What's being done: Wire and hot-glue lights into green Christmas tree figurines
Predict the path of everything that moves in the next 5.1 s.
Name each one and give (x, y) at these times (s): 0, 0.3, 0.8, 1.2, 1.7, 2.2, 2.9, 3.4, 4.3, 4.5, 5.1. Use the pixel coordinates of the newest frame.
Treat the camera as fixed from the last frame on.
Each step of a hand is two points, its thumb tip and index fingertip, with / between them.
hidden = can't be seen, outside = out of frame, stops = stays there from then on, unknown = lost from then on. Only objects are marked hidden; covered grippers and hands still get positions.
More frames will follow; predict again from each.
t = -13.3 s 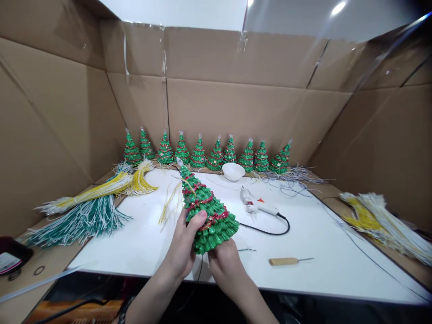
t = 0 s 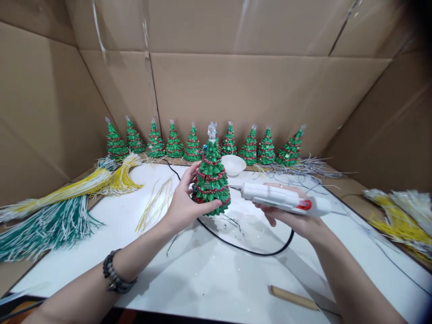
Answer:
green Christmas tree figurine with red garland: (211, 180) (214, 180) (214, 181) (214, 183) (215, 183) (215, 183) (216, 184) (216, 184) (215, 184) (212, 183) (218, 191)
white hot glue gun: (282, 198) (272, 198) (272, 198) (271, 198) (271, 198) (270, 199) (270, 198) (269, 198) (301, 191) (289, 192) (274, 191)
left hand: (218, 204)/(203, 164) (222, 204)/(206, 165) (223, 205)/(206, 165) (223, 207)/(209, 167) (223, 206)/(209, 168) (223, 206)/(209, 168) (223, 206)/(209, 169) (223, 208)/(209, 169) (223, 205)/(206, 169) (220, 201)/(203, 169) (214, 193)/(214, 181)
right hand: (259, 206)/(262, 206) (254, 207)/(260, 212) (254, 209)/(260, 213) (258, 213)/(259, 215) (258, 213)/(261, 215) (258, 214)/(265, 219) (258, 214)/(264, 220) (255, 214)/(256, 216) (277, 210)/(269, 214) (272, 209)/(262, 209) (265, 192)/(267, 195)

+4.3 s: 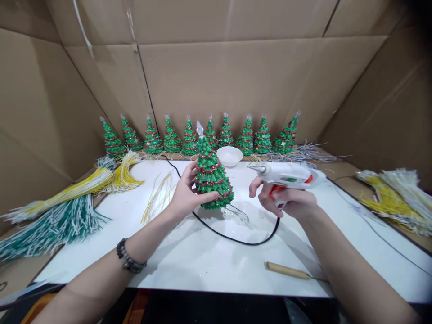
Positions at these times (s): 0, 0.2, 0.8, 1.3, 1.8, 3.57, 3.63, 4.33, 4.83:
green Christmas tree figurine with red garland: (211, 176) (208, 175) (214, 182) (217, 182) (201, 171) (205, 212) stops
white hot glue gun: (289, 176) (279, 177) (269, 178) (255, 189) (260, 196) stops
left hand: (220, 194)/(203, 162) (217, 191)/(200, 162) (210, 183)/(211, 172) (223, 197)/(206, 166) (212, 173)/(193, 159) (164, 172)/(158, 167) (164, 173)/(159, 168) (252, 319)/(249, 319) (220, 242)/(227, 252)
right hand: (269, 195)/(261, 199) (265, 194)/(255, 195) (261, 180)/(262, 183) (259, 190)/(254, 178) (212, 204)/(218, 171) (256, 254)/(253, 264) (258, 251)/(256, 264) (257, 305)/(250, 299) (387, 278)/(361, 246)

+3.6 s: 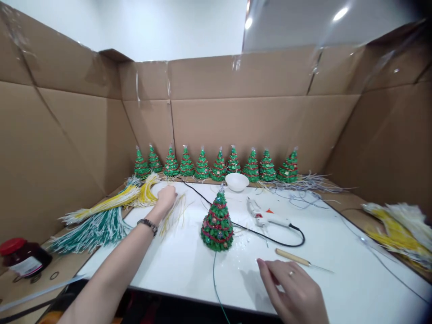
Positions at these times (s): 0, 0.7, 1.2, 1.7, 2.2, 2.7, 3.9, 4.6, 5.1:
green Christmas tree figurine with red garland: (217, 224) (217, 224) (217, 224) (217, 224) (214, 224) (216, 223) (212, 211) (203, 205) (210, 211)
yellow light wire: hidden hidden (271, 258) (283, 235) (240, 273) (233, 217) (215, 206) hidden hidden
left hand: (182, 192)/(177, 188) (250, 283)/(249, 291) (230, 245)/(235, 256) (210, 181)/(209, 180) (209, 206)/(221, 194) (229, 233)/(221, 198) (224, 217)/(214, 191) (203, 188)/(204, 191) (209, 195)/(208, 192)
right hand: (263, 267)/(262, 280) (254, 280)/(250, 278) (336, 266)/(332, 252) (251, 224)/(245, 227) (227, 225)/(221, 227) (225, 214)/(223, 215) (219, 204)/(215, 203) (212, 233)/(202, 217) (214, 232)/(200, 210)

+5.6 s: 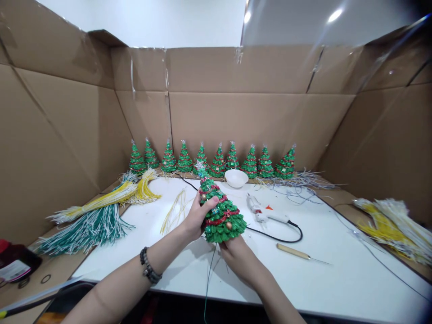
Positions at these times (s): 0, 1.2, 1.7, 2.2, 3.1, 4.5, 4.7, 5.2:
green Christmas tree figurine with red garland: (217, 210) (207, 200) (209, 200) (213, 205) (217, 205) (219, 208) stops
white hot glue gun: (262, 212) (262, 212) (262, 212) (262, 212) (262, 212) (275, 212) (273, 211) (272, 209)
yellow light wire: hidden (215, 225) (219, 233) (229, 242) hidden hidden hidden hidden
left hand: (219, 196)/(214, 192) (200, 179)/(210, 186) (205, 182)/(209, 185) (213, 193)/(206, 184) (222, 202)/(208, 182) (231, 211)/(218, 189) stops
right hand: (217, 237)/(200, 216) (224, 240)/(215, 235) (222, 245)/(219, 254) (246, 244)/(239, 249) unknown

